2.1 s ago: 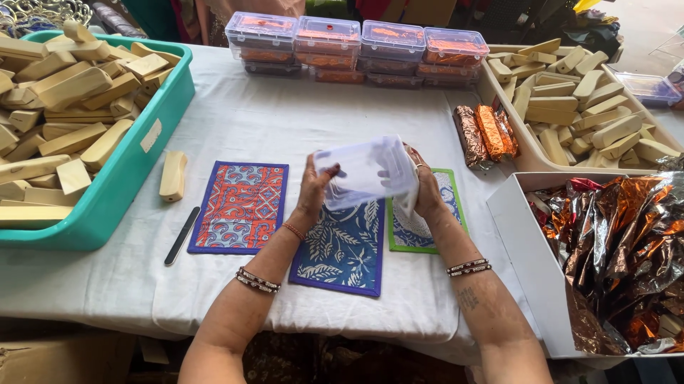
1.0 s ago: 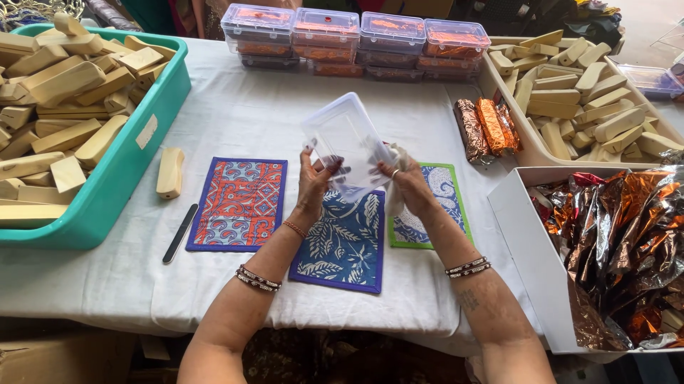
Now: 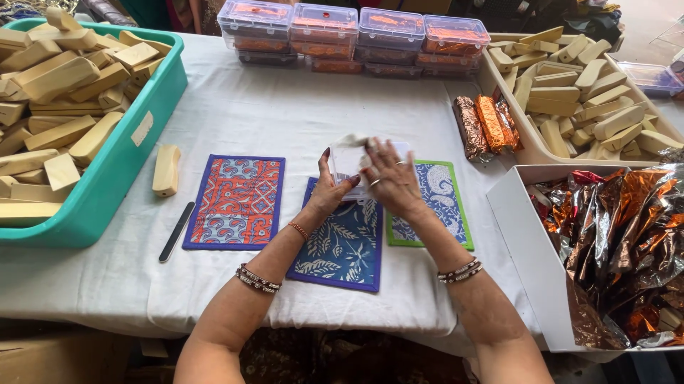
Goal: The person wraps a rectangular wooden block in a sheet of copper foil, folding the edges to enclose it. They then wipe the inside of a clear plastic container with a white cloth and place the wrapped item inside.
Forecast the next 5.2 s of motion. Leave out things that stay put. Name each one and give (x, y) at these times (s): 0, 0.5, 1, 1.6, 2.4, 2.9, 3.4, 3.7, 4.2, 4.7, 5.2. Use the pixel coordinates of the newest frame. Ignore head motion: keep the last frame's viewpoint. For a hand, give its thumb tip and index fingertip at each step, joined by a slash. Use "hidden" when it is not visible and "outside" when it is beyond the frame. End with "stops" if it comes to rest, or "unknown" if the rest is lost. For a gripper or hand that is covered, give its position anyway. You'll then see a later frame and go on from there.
clear plastic hinged container: (364, 171) (350, 152) (384, 174) (384, 172) (365, 166) (380, 174) (377, 174) (377, 172) (354, 149) (369, 159) (382, 171)
white cloth: (360, 149) (419, 148) (377, 165) (374, 165) (388, 153) (369, 160) (386, 157) (418, 161) (405, 184) (412, 185) (416, 176)
left hand: (358, 178)/(331, 149) (344, 166)/(304, 139) (372, 188)/(340, 144) (367, 184)/(336, 144) (354, 169)/(324, 144) (361, 177)/(335, 147) (361, 175)/(335, 151) (357, 172)/(332, 144) (331, 154)/(310, 142) (344, 162)/(320, 142) (361, 180)/(348, 161)
right hand: (361, 173)/(366, 145) (416, 146)/(421, 137) (370, 160)/(376, 143) (364, 166)/(373, 147) (370, 169)/(371, 141) (370, 164)/(374, 142) (391, 153)/(399, 140) (422, 150)/(414, 140) (408, 152)/(396, 137) (422, 141)/(399, 137) (427, 139)/(412, 136)

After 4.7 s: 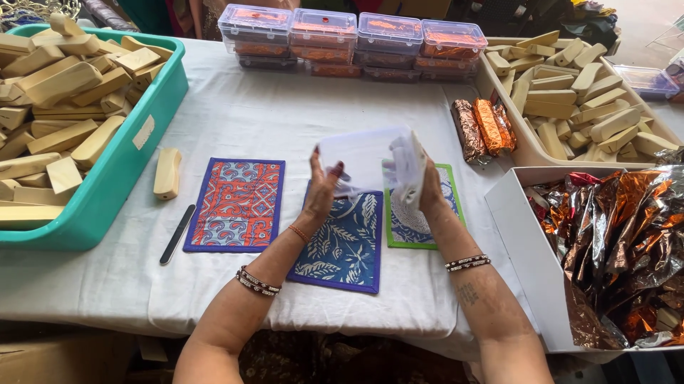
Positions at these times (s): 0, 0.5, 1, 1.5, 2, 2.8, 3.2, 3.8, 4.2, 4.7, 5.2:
clear plastic hinged container: (367, 161) (380, 172) (363, 153) (346, 155) (376, 172) (369, 169) (370, 174) (374, 174) (373, 176) (367, 176) (384, 171)
white cloth: (409, 187) (414, 178) (393, 181) (400, 172) (427, 144) (390, 152) (406, 151) (366, 174) (410, 148) (407, 148) (424, 159)
left hand: (342, 163)/(318, 144) (359, 181)/(346, 163) (352, 173)/(334, 149) (327, 157)/(312, 144) (353, 179)/(339, 158) (355, 175)/(339, 160) (348, 173)/(328, 147) (355, 181)/(338, 153) (360, 183)/(342, 154) (343, 166)/(337, 154) (361, 182)/(348, 167)
right hand: (420, 143)/(397, 140) (425, 141)/(410, 138) (391, 151)/(377, 153) (389, 161)/(385, 150) (414, 145)/(416, 140) (390, 156)/(395, 140) (412, 149)/(404, 145) (348, 183)/(347, 156) (411, 148)/(406, 143) (419, 143)/(391, 144) (428, 141)/(417, 135)

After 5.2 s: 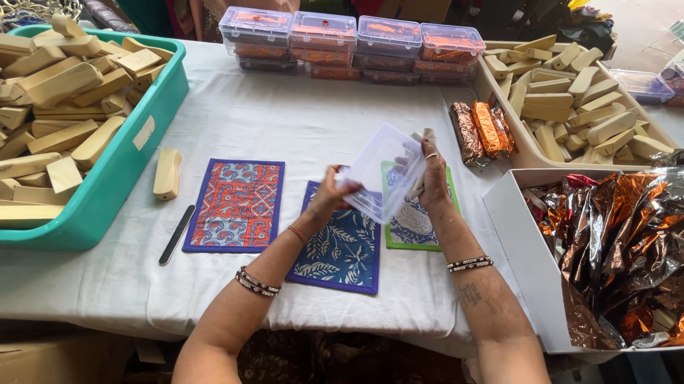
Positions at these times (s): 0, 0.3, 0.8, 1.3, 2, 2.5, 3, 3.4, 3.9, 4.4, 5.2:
clear plastic hinged container: (383, 173) (379, 168) (356, 149) (381, 170) (376, 168) (377, 170) (372, 179) (365, 184) (365, 174) (377, 188) (361, 165)
white cloth: (422, 160) (403, 182) (401, 167) (421, 144) (359, 168) (410, 147) (364, 162) (377, 159) (403, 151) (405, 151) (409, 161)
left hand: (360, 183)/(346, 168) (369, 196)/(350, 164) (334, 160)/(319, 144) (343, 167)/(350, 170) (358, 180)/(352, 172) (358, 189)/(344, 170) (353, 177)/(342, 158) (360, 182)/(344, 161) (340, 166)/(334, 151) (347, 170)/(344, 160) (334, 162)/(325, 155)
right hand: (427, 143)/(415, 137) (408, 147)/(393, 146) (388, 163)/(387, 150) (410, 151)/(410, 139) (356, 177)/(358, 147) (410, 148)/(410, 141) (367, 172)/(363, 152) (377, 162)/(386, 140) (409, 148)/(396, 141) (417, 145)/(395, 144) (405, 149)/(398, 140)

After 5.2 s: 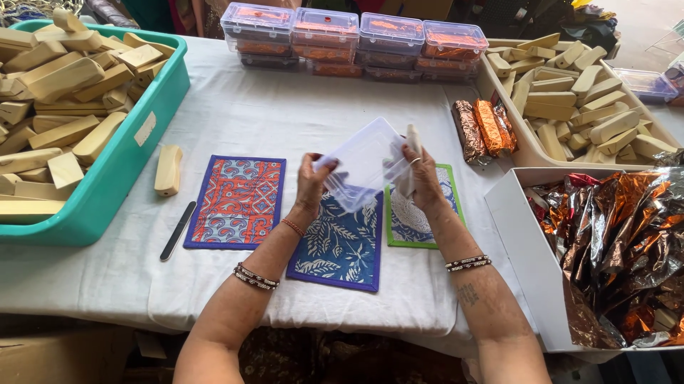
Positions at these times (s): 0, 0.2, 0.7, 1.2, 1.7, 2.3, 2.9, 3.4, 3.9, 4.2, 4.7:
clear plastic hinged container: (362, 164) (383, 178) (357, 155) (369, 169) (365, 173) (364, 159) (361, 155) (382, 156) (366, 163) (339, 149) (353, 163)
white cloth: (410, 160) (418, 149) (350, 183) (416, 145) (404, 167) (405, 179) (405, 177) (408, 176) (409, 168) (401, 169) (406, 171)
left hand: (335, 161)/(327, 154) (366, 188)/(354, 168) (340, 168)/(338, 158) (355, 177)/(342, 158) (335, 164)/(339, 153) (366, 191)/(322, 133) (336, 162)/(310, 139) (337, 168)/(341, 150) (335, 181)/(328, 143) (319, 171)/(298, 139) (331, 179)/(314, 144)
right hand: (406, 148)/(400, 139) (423, 142)/(408, 140) (337, 197)/(337, 166) (411, 148)/(415, 133) (401, 152)/(406, 142) (405, 151)/(398, 151) (399, 155)/(399, 146) (428, 143)/(409, 150) (413, 148)/(412, 150) (396, 173)/(400, 159) (414, 175)/(406, 166)

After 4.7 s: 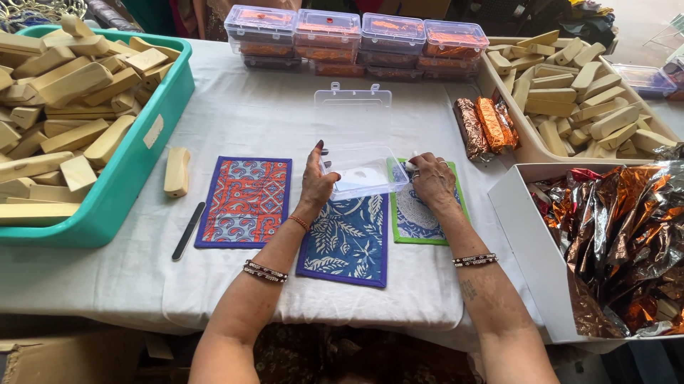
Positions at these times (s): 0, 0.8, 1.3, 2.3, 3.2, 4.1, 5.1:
clear plastic hinged container: (359, 160) (345, 165) (349, 168) (361, 150) (359, 152) (341, 153) (341, 153)
white cloth: (410, 167) (465, 213) stops
orange copper foil-wrapped block: (489, 123) (489, 123) (489, 123) (492, 114) (489, 114) (401, 171) (387, 179)
left hand: (337, 176)/(320, 142) (334, 179)/(317, 143) (340, 177)/(333, 153) (337, 170)/(335, 157) (340, 172)/(338, 157) (364, 184)/(341, 141) (366, 188)/(362, 167)
right hand: (419, 171)/(411, 163) (467, 217)/(467, 209) (461, 142)/(471, 130) (485, 137)/(502, 125) (501, 126)/(510, 125) (433, 159)/(421, 159) (416, 163)/(405, 166)

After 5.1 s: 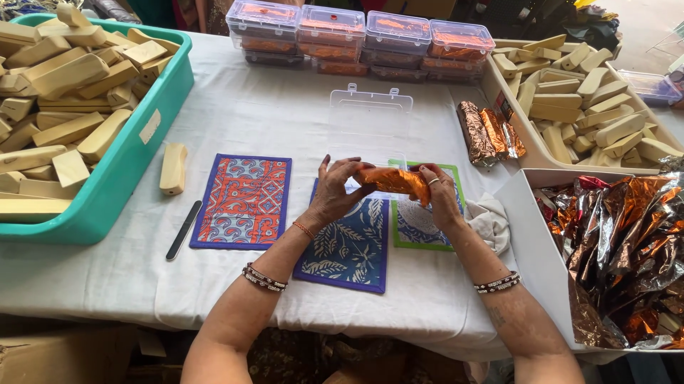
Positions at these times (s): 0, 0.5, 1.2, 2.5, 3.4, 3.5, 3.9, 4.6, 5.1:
orange copper foil-wrapped block: (395, 182) (388, 167) (386, 172) (380, 179) (373, 186) (370, 186) (371, 186) stops
left hand: (373, 191)/(370, 170) (360, 170)/(356, 164) (364, 177)/(358, 169) (370, 198)/(361, 171) (363, 188)/(346, 182) (362, 187)/(346, 182) (359, 182)/(351, 177) (378, 202)/(375, 193) (372, 194)/(372, 185)
right hand: (425, 168)/(413, 170) (401, 188)/(404, 169) (403, 181)/(405, 170) (410, 175)/(402, 166) (393, 189)/(395, 180) (391, 193)/(394, 184) (389, 197)/(391, 186) (463, 145)/(474, 135) (471, 150)/(488, 141)

